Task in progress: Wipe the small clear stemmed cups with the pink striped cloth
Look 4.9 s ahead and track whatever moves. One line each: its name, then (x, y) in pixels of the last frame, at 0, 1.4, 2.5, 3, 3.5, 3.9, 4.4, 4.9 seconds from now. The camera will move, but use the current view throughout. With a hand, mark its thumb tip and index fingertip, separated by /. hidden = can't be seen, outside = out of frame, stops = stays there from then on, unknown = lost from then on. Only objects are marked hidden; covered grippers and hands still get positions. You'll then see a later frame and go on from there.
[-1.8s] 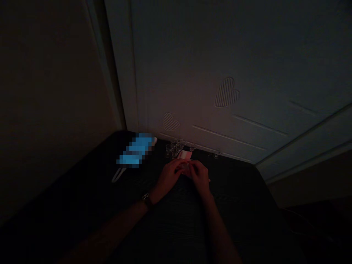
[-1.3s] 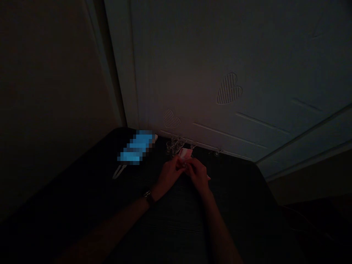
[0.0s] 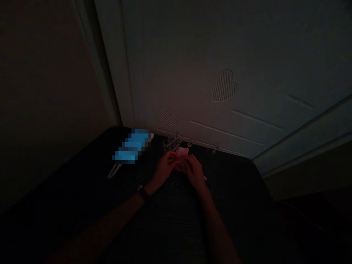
left hand: (181, 158)/(181, 155) (186, 164)/(185, 160) (182, 159)/(182, 154) stops
right hand: (180, 163)/(180, 159) (188, 158)/(188, 156) (192, 156)/(192, 154) (192, 156)/(192, 153) (194, 155)/(194, 152) (189, 156)/(189, 155) stops

